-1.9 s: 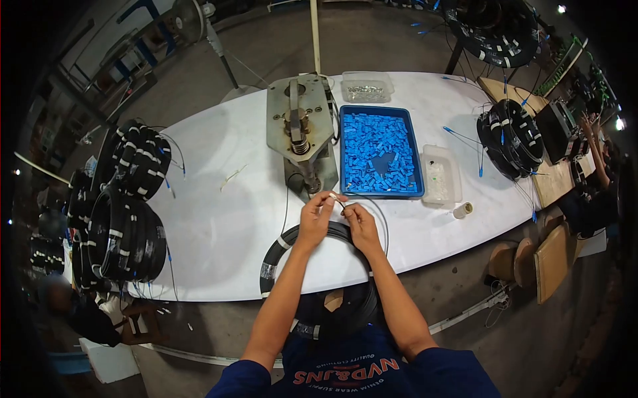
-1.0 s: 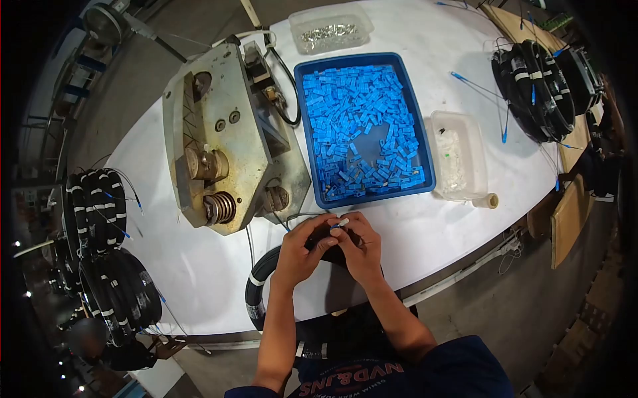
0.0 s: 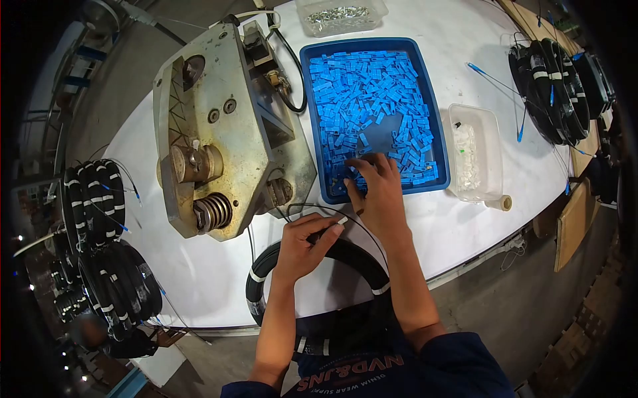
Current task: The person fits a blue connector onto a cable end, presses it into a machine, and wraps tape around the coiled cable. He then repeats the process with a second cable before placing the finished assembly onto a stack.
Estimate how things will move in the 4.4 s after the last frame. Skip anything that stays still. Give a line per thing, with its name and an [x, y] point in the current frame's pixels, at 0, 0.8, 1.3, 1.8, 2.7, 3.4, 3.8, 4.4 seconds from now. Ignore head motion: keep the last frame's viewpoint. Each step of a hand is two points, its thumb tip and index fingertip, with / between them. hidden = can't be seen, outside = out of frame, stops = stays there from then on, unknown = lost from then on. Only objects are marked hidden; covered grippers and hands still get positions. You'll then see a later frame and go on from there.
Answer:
coiled black cable: [319, 295] [316, 306] [311, 330] [303, 356] [298, 367] [301, 359] stops
blue connector housing: hidden [355, 197] [354, 271] [320, 352] [319, 365] [316, 356] stops
left hand: [339, 228]/[339, 220] [334, 232]/[336, 225] [304, 285]/[310, 275] [310, 346]/[310, 337] [308, 349]/[309, 351] [306, 342]/[308, 349] stops
right hand: [355, 179]/[354, 166] [354, 203]/[361, 196] [343, 276]/[345, 265] [318, 354]/[311, 345] [315, 367]/[320, 361] [313, 356]/[315, 357] stops

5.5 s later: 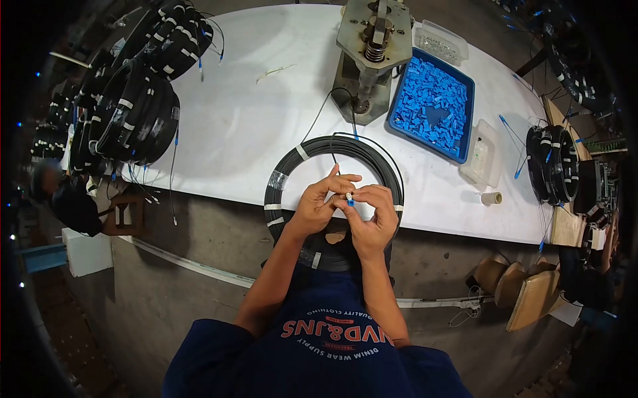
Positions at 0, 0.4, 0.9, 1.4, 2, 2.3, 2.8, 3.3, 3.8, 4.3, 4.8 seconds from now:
blue connector housing: [351, 202] [354, 200] [353, 196] [350, 189] [322, 167] [326, 167] [327, 168] [339, 169] [330, 176] [335, 187] [341, 185]
left hand: [347, 197]/[348, 195] [348, 197]/[347, 193] [350, 198]/[350, 193] [350, 193]/[348, 192] [326, 175]/[327, 171] [329, 174]/[327, 170] [331, 175]/[331, 172] [340, 181]/[343, 166] [333, 182]/[335, 165] [340, 193]/[340, 178] [346, 193]/[347, 180]
right hand: [339, 202]/[357, 197] [340, 202]/[361, 197] [341, 199]/[359, 193] [347, 199]/[366, 181] [326, 178]/[344, 154] [328, 178]/[335, 167] [327, 181]/[333, 168] [335, 177]/[334, 168] [335, 187]/[332, 181] [344, 202]/[338, 194] [348, 204]/[341, 194]

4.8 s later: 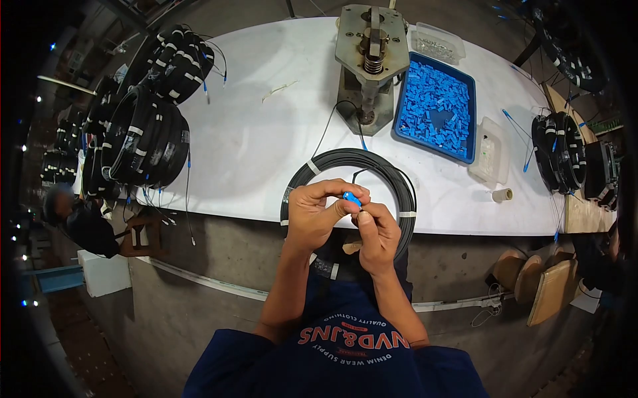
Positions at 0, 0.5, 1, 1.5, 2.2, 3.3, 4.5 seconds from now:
blue connector housing: [352, 199] [342, 191] [318, 185] [327, 193] [328, 194] [334, 194] [334, 202]
left hand: [357, 207]/[357, 194] [343, 194]/[347, 185] [313, 188]/[321, 176] [323, 196]/[329, 183] [324, 201]/[328, 188] [335, 201]/[336, 184] [338, 208]/[340, 197]
right hand: [361, 217]/[353, 207] [350, 209]/[347, 198] [342, 209]/[347, 197] [342, 208]/[348, 195] [345, 209]/[350, 196] [349, 204]/[353, 195] [348, 207]/[350, 201]

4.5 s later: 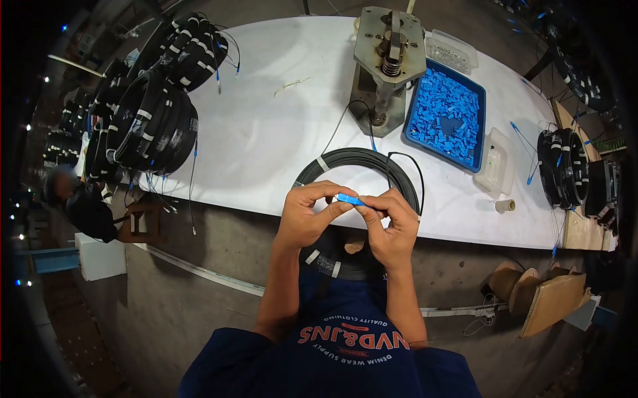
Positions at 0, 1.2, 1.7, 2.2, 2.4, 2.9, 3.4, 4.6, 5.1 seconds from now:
coiled black cable: [353, 214] [357, 213] [357, 214] [379, 211] [408, 212] [437, 196] [468, 169] [460, 163] [464, 167]
blue connector housing: [346, 199] [346, 198] [373, 193] [439, 191] [481, 193] [486, 185] [491, 183] [481, 182] [484, 182]
left hand: [349, 206]/[351, 194] [348, 199]/[346, 191] [373, 200]/[372, 188] [411, 195]/[418, 167] [445, 199]/[458, 179] [484, 187]/[486, 182] [490, 186]/[494, 187] [479, 176]/[479, 172] [481, 181]/[484, 174]
right hand: [359, 205]/[362, 199] [362, 202]/[366, 195] [370, 200]/[372, 192] [435, 199]/[429, 186] [475, 201]/[468, 190] [478, 188]/[476, 187] [488, 186]/[492, 181] [485, 176]/[485, 173] [484, 174]/[484, 176]

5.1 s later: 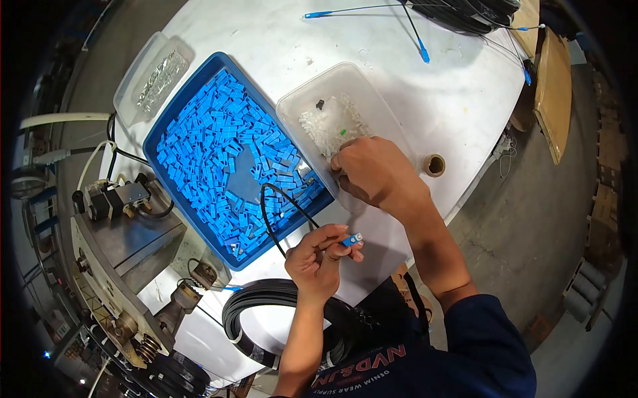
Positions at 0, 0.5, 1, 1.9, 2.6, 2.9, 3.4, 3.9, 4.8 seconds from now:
coiled black cable: [292, 325] [291, 342] [294, 374] outside outside outside stops
blue connector housing: [351, 240] [348, 249] [353, 295] outside outside outside stops
small white dust cap: hidden hidden [365, 307] outside outside outside outside stops
left hand: [346, 244]/[338, 225] [341, 255]/[341, 239] [342, 307]/[343, 292] outside outside outside outside stops
right hand: [349, 174]/[351, 173] [345, 179]/[344, 173] [375, 304]/[372, 301] outside outside outside outside stops

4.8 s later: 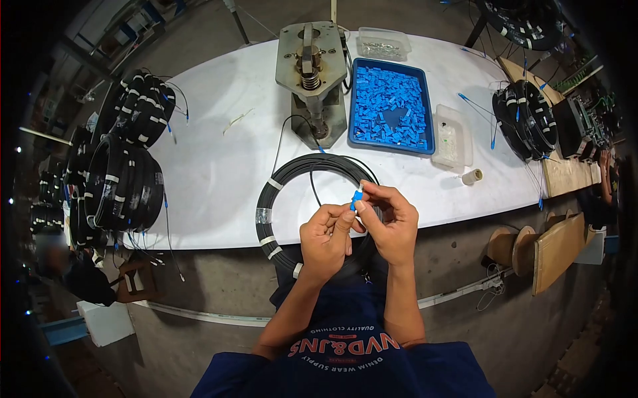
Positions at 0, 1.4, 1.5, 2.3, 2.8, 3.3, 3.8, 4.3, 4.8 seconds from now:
coiled black cable: [321, 219] [318, 217] [318, 217] [304, 220] [301, 171] [318, 141] stops
blue connector housing: [357, 199] [240, 162] [243, 165] [193, 130] [141, 9] outside [336, 6] [342, 10] [342, 10]
left hand: [347, 212]/[353, 211] [245, 162]/[258, 158] [245, 164]/[257, 159] [260, 200]/[244, 182] [243, 170]/[214, 146] [269, 123]/[245, 111] [268, 142]/[260, 144] [206, 163]/[221, 143] [256, 183]/[235, 167]
right hand: [357, 206]/[362, 183] [354, 189]/[366, 168] [354, 189]/[364, 168] [334, 184]/[334, 154] [351, 146]/[372, 86] [359, 113]/[398, 66] [367, 138]/[388, 112] [407, 131]/[411, 115] [420, 140]/[412, 126]

